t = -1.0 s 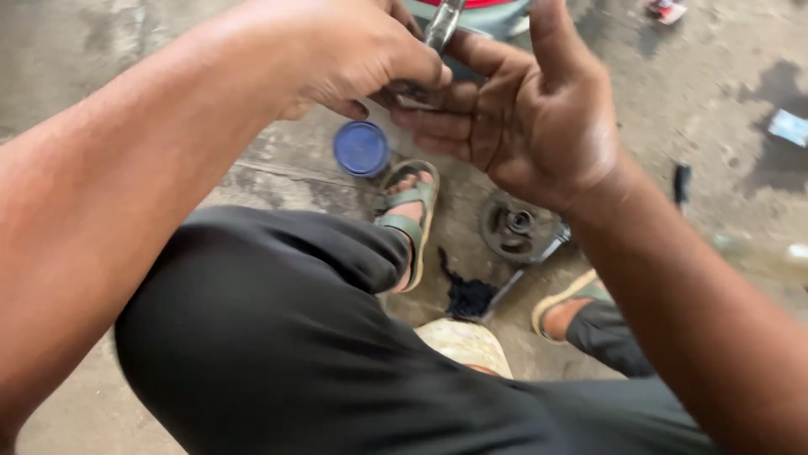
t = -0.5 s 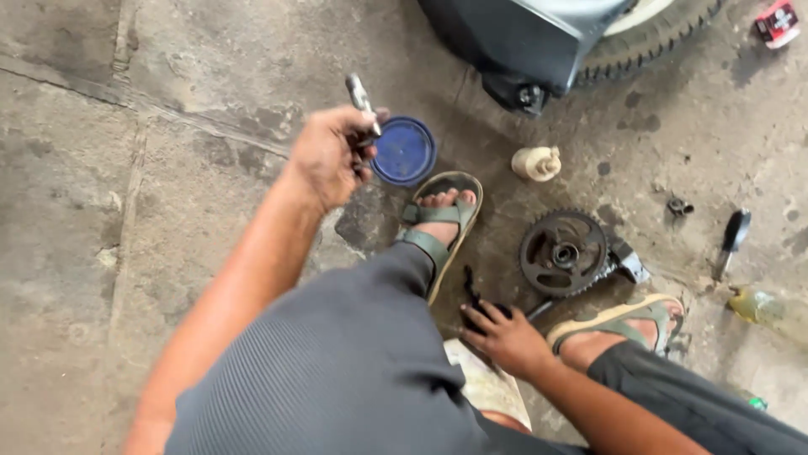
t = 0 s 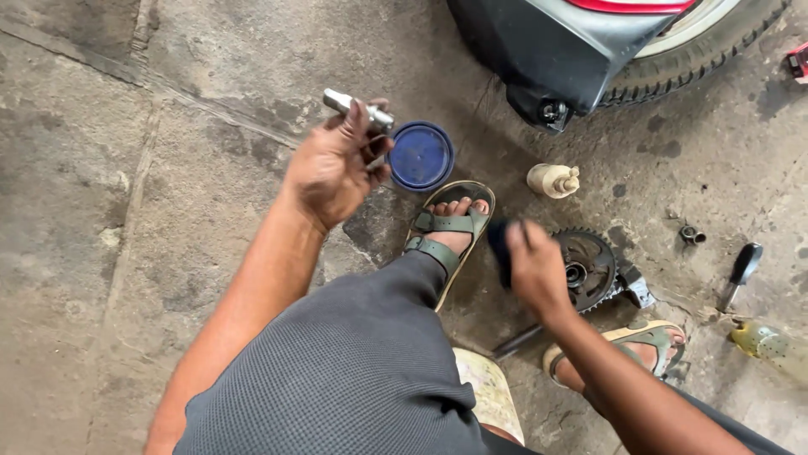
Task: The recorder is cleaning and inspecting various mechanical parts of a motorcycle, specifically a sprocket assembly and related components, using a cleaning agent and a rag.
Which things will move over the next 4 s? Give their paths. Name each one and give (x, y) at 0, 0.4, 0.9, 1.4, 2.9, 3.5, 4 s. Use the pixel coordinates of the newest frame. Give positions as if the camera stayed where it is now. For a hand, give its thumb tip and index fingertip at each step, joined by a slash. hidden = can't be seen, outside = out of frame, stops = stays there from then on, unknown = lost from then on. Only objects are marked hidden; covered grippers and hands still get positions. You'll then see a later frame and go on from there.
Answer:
silver metal shaft: (362, 112) (403, 124) (413, 117) (408, 118) (450, 172) (433, 175) (421, 177)
dark rag: (501, 249) (434, 125) (438, 154) (439, 138) (505, 137) (445, 155) (450, 150)
left hand: (356, 105)/(383, 112) (405, 124)/(426, 124) (415, 124)/(436, 118) (397, 110)/(431, 109) (429, 156)/(476, 157) (434, 164)/(428, 185) (404, 162)/(404, 179)
right hand: (507, 234)/(502, 232) (439, 146)/(451, 103) (463, 122)/(442, 124) (447, 151)/(457, 127) (503, 132)/(497, 114) (462, 147)/(461, 144) (453, 145)/(456, 139)

